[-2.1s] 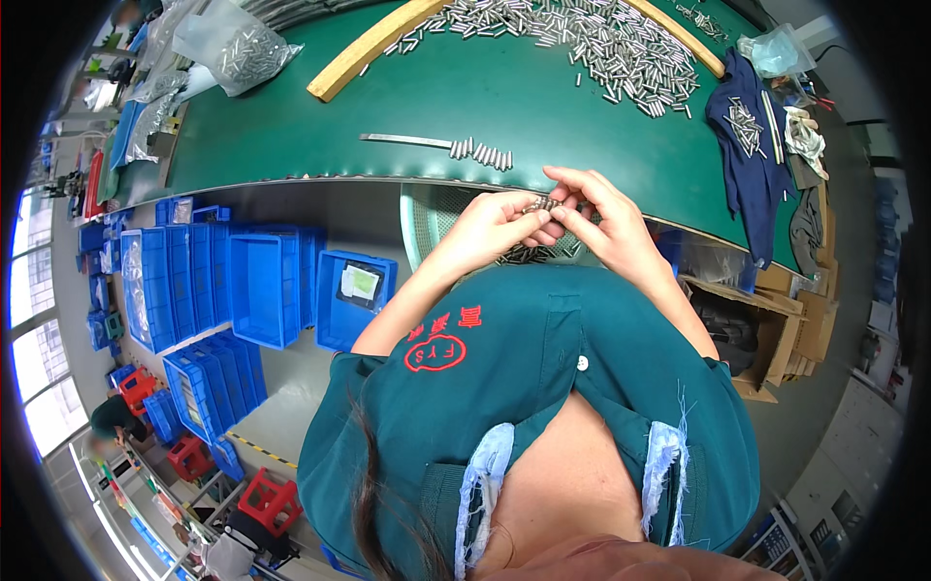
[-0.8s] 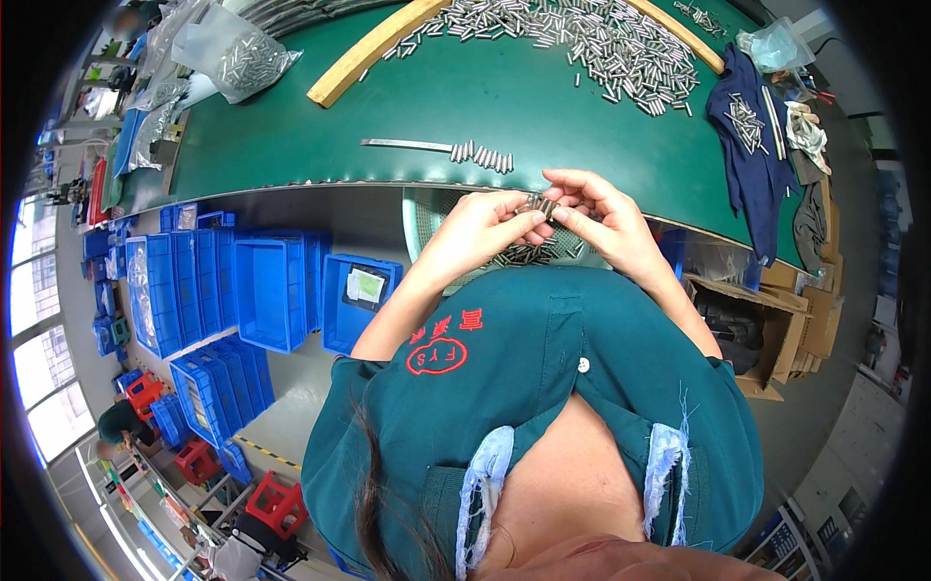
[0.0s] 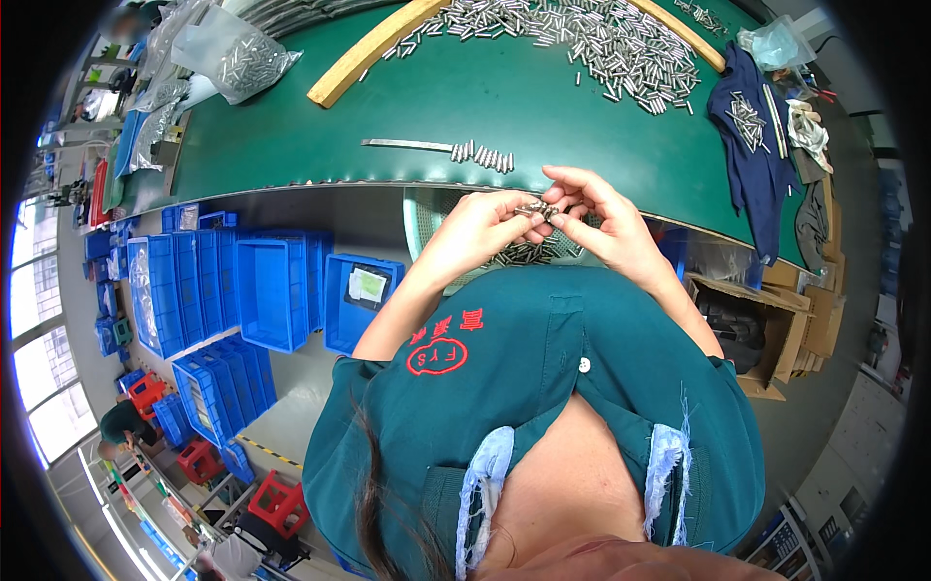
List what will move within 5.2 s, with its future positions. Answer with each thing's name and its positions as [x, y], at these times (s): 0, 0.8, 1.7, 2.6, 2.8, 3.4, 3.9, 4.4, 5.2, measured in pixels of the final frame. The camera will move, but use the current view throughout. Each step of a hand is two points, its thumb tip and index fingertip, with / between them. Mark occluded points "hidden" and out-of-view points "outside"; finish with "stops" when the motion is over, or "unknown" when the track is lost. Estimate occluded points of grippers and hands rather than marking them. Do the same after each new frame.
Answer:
bunch of small metal pins: [541, 209] [537, 209] [516, 205] [523, 206] [525, 206] [527, 208] [528, 209] [547, 209] hidden
left hand: [535, 216]/[546, 212] [541, 218]/[545, 234] [523, 211]/[534, 227] [533, 215]/[546, 236] [533, 215]/[544, 237] unknown
right hand: [561, 218]/[545, 172] [554, 212]/[537, 175] [544, 220]/[528, 218] [538, 201]/[523, 200] [540, 200]/[523, 200] [547, 188]/[529, 182] [536, 204]/[520, 181] [546, 193]/[527, 186] [763, 96]/[770, 89]

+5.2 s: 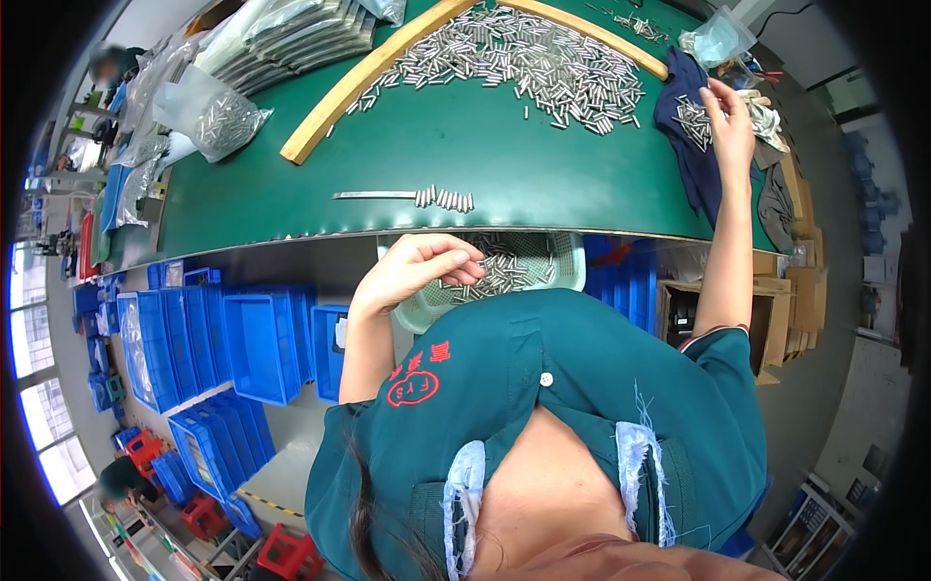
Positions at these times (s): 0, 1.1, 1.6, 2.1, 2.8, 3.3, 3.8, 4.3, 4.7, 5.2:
bunch of small metal pins: [455, 200] [486, 199] [496, 222] [502, 227] [497, 230] [496, 232] [452, 222] [480, 231] [480, 232] [476, 239]
left hand: [463, 252]/[480, 256] [473, 238]/[493, 241] [488, 222]/[510, 235] [497, 230]/[515, 236] [493, 233]/[510, 240] [491, 238]/[507, 244] [456, 224]/[475, 232] [480, 238]/[495, 246] [484, 237]/[503, 253] [488, 246]/[499, 254]
right hand: [703, 90]/[710, 81] [480, 207]/[488, 190] [503, 227]/[493, 212] [513, 233]/[494, 207] [507, 238]/[490, 199] [504, 239]/[486, 207] [500, 252]/[482, 233] [487, 236]/[469, 205] [492, 228]/[469, 203] [487, 239]/[472, 226]

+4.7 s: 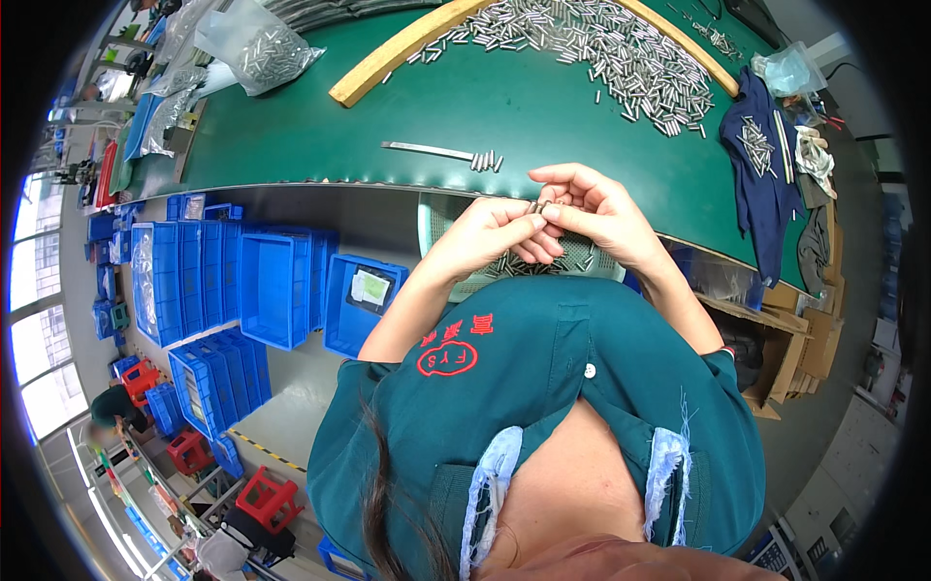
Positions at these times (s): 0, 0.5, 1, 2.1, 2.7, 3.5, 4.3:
bunch of small metal pins: [487, 161] [487, 161] [487, 161] [487, 161] [487, 162] [544, 201] [534, 188]
left hand: [539, 214]/[554, 234] [539, 224]/[548, 234] [497, 193]/[509, 199] [486, 209]/[486, 198] [459, 190]/[469, 180] [534, 195]/[551, 215] [541, 196]/[552, 213]
right hand: [551, 207]/[531, 176] [542, 217]/[527, 199] [540, 241]/[522, 220] [548, 154]/[535, 141] [486, 175]/[496, 147] [538, 209]/[540, 192] [554, 200]/[540, 168]

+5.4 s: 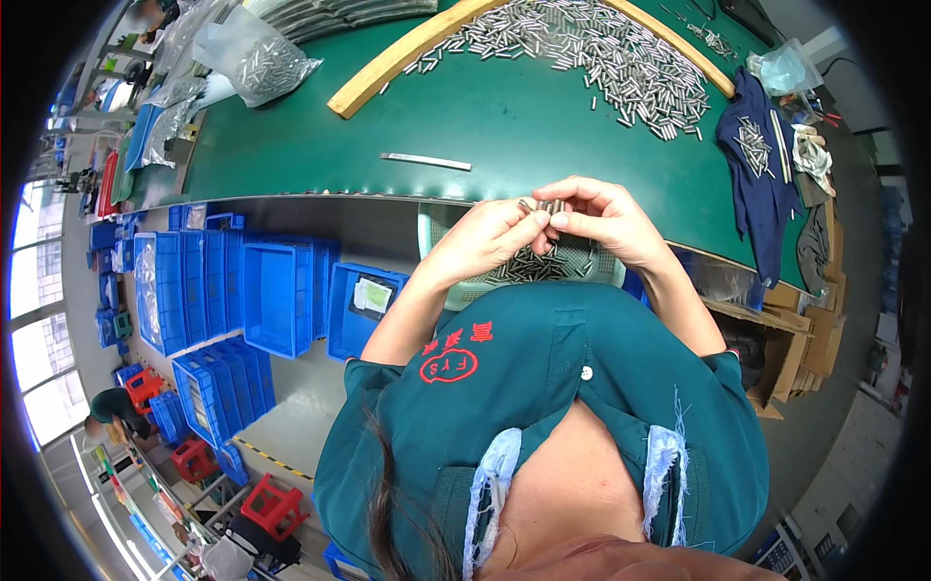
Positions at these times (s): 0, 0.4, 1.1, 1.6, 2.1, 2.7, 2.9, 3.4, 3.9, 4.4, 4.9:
left hand: [544, 213]/[544, 240] [542, 218]/[539, 249] [556, 218]/[540, 235] [344, 87]/[404, 53] [463, 68]/[482, 49] outside outside [553, 70]/[548, 27] [582, 105]/[584, 52] [512, 105]/[507, 60] [557, 121]/[560, 105]
right hand: [556, 219]/[534, 199] [545, 216]/[532, 205] [546, 187]/[534, 202] [520, 267]/[512, 245] [525, 241]/[503, 216] [513, 148]/[510, 59] [510, 148]/[510, 69] [540, 198]/[541, 111] [585, 103]/[595, 62] [533, 100]/[537, 56] [579, 135]/[578, 115]

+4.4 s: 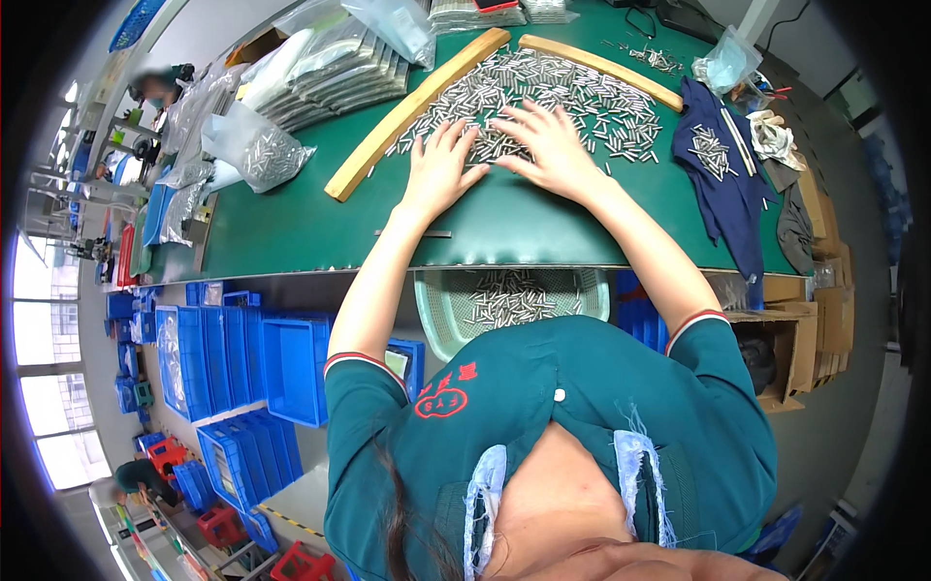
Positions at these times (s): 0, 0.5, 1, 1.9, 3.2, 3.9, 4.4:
bunch of small metal pins: hidden [531, 165] [528, 207] [543, 209] [513, 205] [513, 205] [538, 221]
left hand: [484, 169]/[472, 129] [525, 177]/[525, 161] [519, 223]/[518, 202] [530, 209]/[530, 200] [377, 297]/[372, 292] [515, 218]/[504, 210] [516, 227]/[516, 220]
right hand: [499, 162]/[496, 120] [546, 185]/[542, 167] [542, 220]/[538, 193] [557, 223]/[554, 198] [564, 218]/[563, 204] [552, 224]/[552, 213] [553, 227]/[550, 213]

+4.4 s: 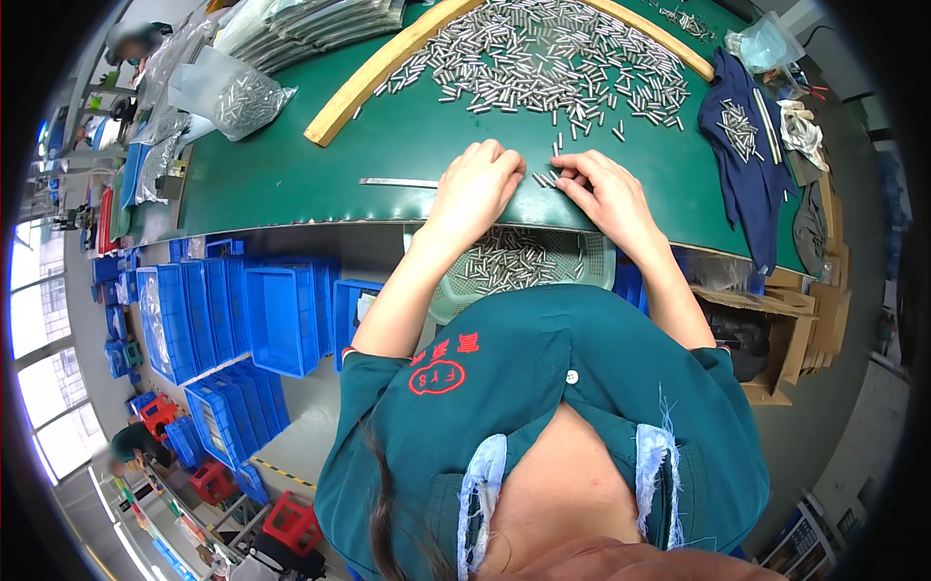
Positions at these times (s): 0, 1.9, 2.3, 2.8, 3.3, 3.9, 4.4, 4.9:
bunch of small metal pins: [545, 177] [451, 187] stops
bunch of small metal pins: hidden hidden [553, 155] [540, 149] [537, 166] [538, 177] [535, 178] [482, 179]
left hand: [519, 180]/[520, 172] [545, 158]/[544, 143] [528, 132]/[516, 116] [527, 158]/[514, 140] [513, 164]/[514, 155] [515, 188]/[513, 181] [498, 186]/[500, 175] [418, 186]/[416, 173]
right hand: [561, 184]/[558, 168] [574, 157]/[567, 135] [554, 166]/[568, 153] [537, 163]/[547, 139] [537, 183]/[542, 158] [559, 196]/[571, 166] [535, 193]/[541, 166] [488, 193]/[489, 161]

